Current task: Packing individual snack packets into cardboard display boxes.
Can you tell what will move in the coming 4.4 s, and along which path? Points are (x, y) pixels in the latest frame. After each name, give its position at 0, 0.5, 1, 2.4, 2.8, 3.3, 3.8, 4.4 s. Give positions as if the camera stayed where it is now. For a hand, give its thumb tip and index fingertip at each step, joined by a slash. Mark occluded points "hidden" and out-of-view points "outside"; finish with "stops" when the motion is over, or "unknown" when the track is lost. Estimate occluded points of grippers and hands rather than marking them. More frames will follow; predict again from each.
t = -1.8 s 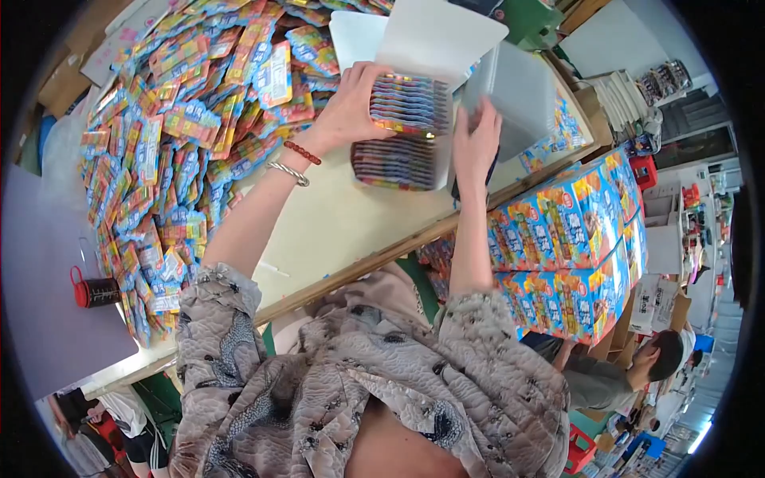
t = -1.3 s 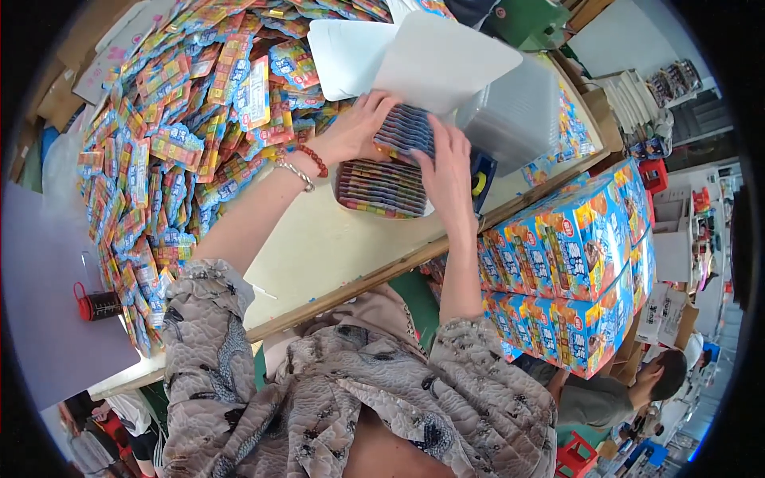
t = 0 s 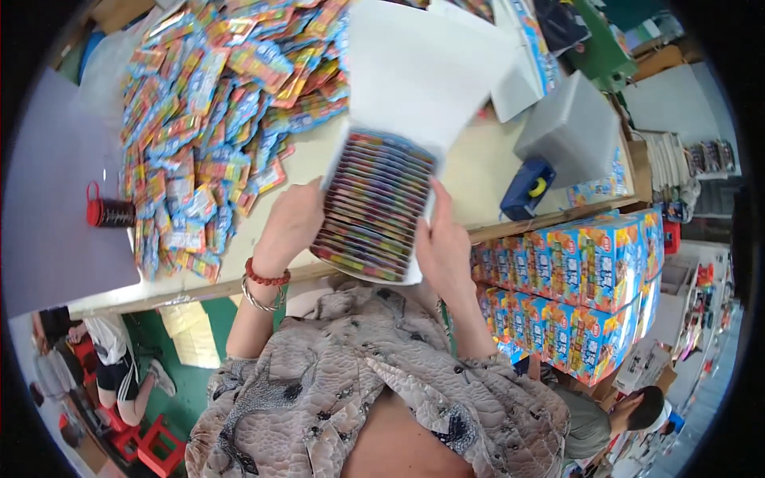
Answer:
blue printed cardboard display box: (378, 191) (331, 175) (335, 176) (324, 175) (330, 173) (349, 163) (353, 168) (352, 183)
left hand: (319, 192)/(321, 189) (279, 177)/(280, 159) (276, 207)/(266, 175) (352, 237)/(355, 214) (356, 251)/(350, 217) (361, 187)/(356, 154) (309, 129)/(313, 118) (318, 232)/(314, 180)
right hand: (425, 218)/(437, 181) (350, 129)/(344, 122) (315, 119)/(308, 117) (376, 191)/(382, 184) (355, 207)/(405, 155) (389, 119)/(394, 115) (389, 124)/(378, 110) (392, 234)/(388, 182)

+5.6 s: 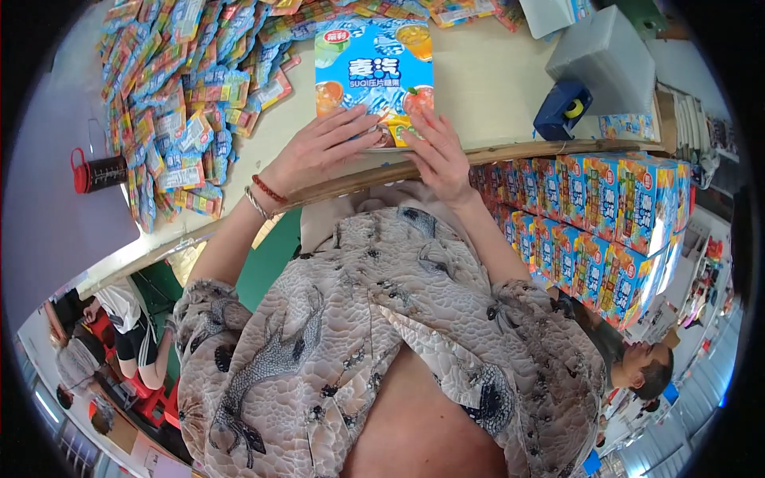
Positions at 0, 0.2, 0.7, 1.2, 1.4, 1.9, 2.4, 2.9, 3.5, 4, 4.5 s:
blue printed cardboard display box: (374, 81) (382, 68) (380, 61) (383, 73) (380, 69) (387, 62) (386, 65) (387, 65) (381, 65) (384, 68) (383, 62)
left hand: (353, 152)/(379, 129) (360, 120)/(386, 104) (365, 103)/(389, 80) (333, 51)/(351, 34) (332, 54)/(351, 40) unknown
right hand: (410, 153)/(403, 132) (418, 126)/(406, 107) (429, 105)/(430, 81) (449, 81)/(455, 64) (393, 91)/(388, 82) (396, 93)/(385, 87) (391, 100)/(391, 94) (447, 97)/(475, 67) (433, 118)/(427, 94) (431, 136)/(424, 117) (414, 145)/(422, 130)

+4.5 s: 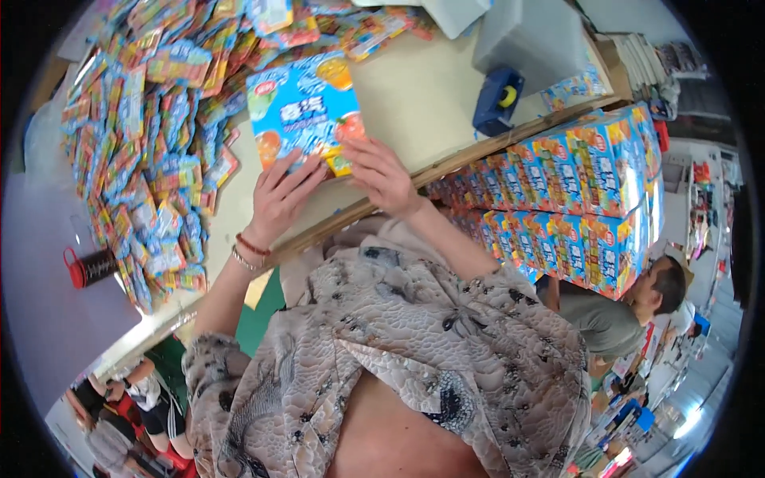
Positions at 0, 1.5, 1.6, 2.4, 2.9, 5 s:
blue printed cardboard display box: (306, 116) (322, 119) (321, 118) (317, 117) (314, 120) (616, 151)
folding display box with white inside: (457, 12) (457, 12) (457, 12) (457, 12) (457, 12) outside
left hand: (306, 186)/(322, 168) (330, 187)/(351, 164) (330, 187)/(351, 163) (338, 180)/(341, 146) (281, 169)/(274, 149) (377, 137)/(382, 122)
right hand: (357, 185)/(357, 169) (354, 170)/(353, 178) (354, 173)/(352, 180) (417, 141)/(411, 142) (355, 126)/(353, 107) (442, 2)/outside

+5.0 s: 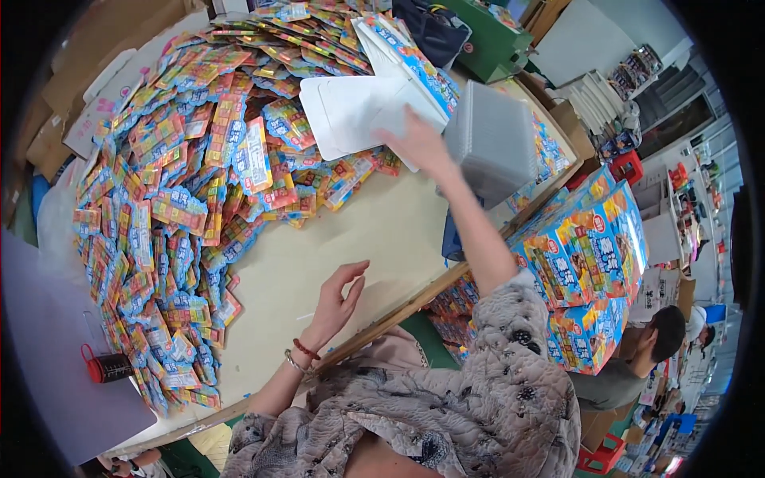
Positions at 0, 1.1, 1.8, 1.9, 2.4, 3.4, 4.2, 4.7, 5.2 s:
folding display box with white inside: (377, 108) (229, 298) (256, 305) (268, 305) (305, 283) (300, 267) (287, 261) (279, 257) (286, 251)
clear plastic tray insert: hidden hidden hidden hidden hidden hidden (499, 141) (496, 141) (535, 103)
left hand: (361, 282)/(364, 267) (186, 282)/(184, 273) (305, 314)/(281, 290) (316, 334)/(306, 306) (317, 313)/(291, 311) (340, 317)/(323, 289) unknown
right hand: (407, 133)/(421, 108) (305, 276)/(293, 246) (301, 280)/(310, 279) (314, 263)/(320, 264) (359, 226)/(354, 216) (300, 262)/(297, 260) (494, 160)/(500, 156) (501, 154)/(503, 152) (541, 90)/(543, 88)

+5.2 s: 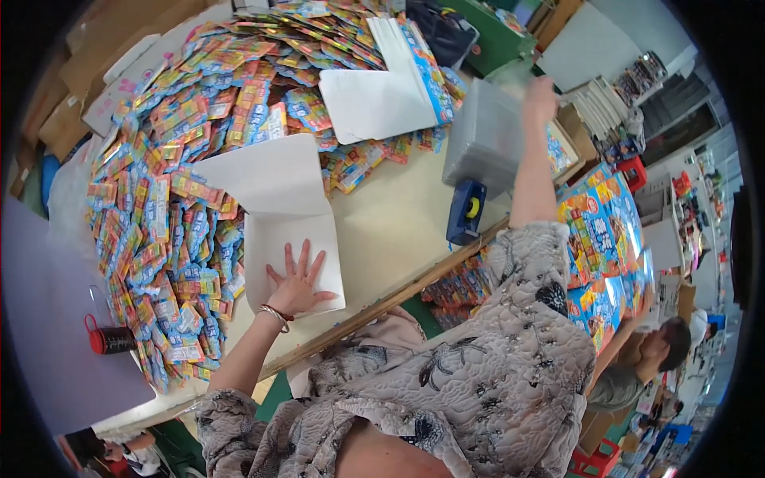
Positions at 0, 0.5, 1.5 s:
folding display box with white inside: (287, 233) (280, 241) (370, 206)
clear plastic tray insert: (514, 90) (399, 237) (384, 218)
left hand: (332, 300)/(314, 256) (244, 273)/(251, 234) (357, 268)/(324, 237)
right hand: (519, 77)/(521, 75) (343, 130)/(340, 118) (362, 194)/(364, 187)

